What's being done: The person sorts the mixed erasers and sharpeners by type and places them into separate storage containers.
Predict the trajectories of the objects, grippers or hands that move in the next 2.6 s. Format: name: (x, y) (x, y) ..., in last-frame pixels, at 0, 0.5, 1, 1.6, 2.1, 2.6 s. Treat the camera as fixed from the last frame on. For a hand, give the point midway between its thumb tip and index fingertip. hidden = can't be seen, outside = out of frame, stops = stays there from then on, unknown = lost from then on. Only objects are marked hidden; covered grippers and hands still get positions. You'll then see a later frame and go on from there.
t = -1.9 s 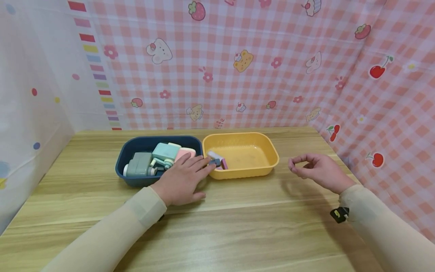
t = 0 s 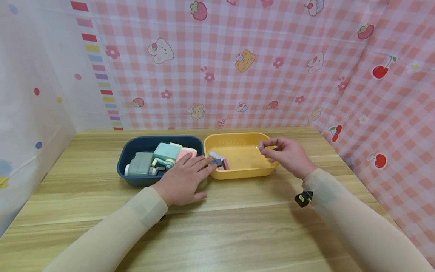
small pinkish-purple eraser: (262, 146) (252, 140) (243, 137) (234, 137) (230, 137) (227, 138)
right hand: (258, 149) (249, 142) (240, 139) (231, 138) (227, 139) (225, 140)

